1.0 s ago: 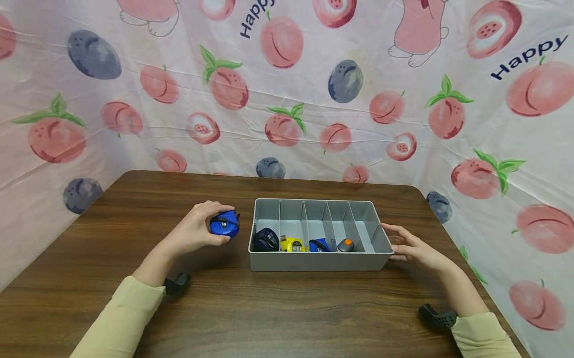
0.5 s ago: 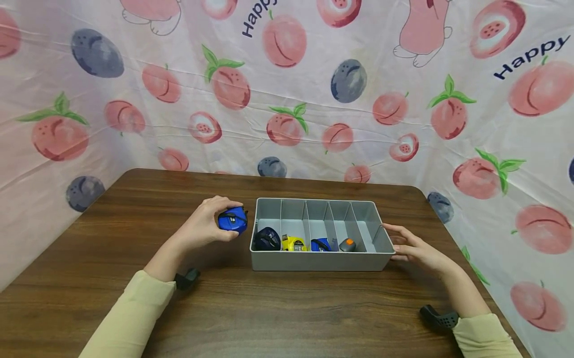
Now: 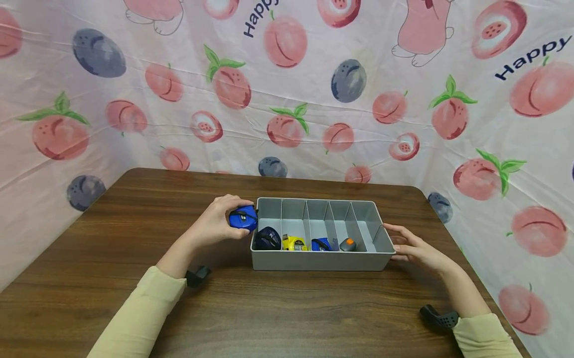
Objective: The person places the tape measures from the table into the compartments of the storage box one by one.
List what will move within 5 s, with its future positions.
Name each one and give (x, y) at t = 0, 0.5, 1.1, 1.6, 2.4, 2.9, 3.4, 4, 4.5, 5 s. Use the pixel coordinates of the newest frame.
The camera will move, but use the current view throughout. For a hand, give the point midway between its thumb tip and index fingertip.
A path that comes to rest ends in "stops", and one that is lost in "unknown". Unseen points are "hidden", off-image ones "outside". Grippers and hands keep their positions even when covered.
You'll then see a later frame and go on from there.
blue tape measure: (243, 218) (264, 216) (286, 217) (303, 221) (323, 227) (338, 229) (351, 232) (367, 234) (373, 234) (376, 236)
left hand: (243, 218) (263, 216) (285, 216) (301, 220) (321, 227) (334, 227) (348, 231) (362, 232) (367, 233) (372, 233)

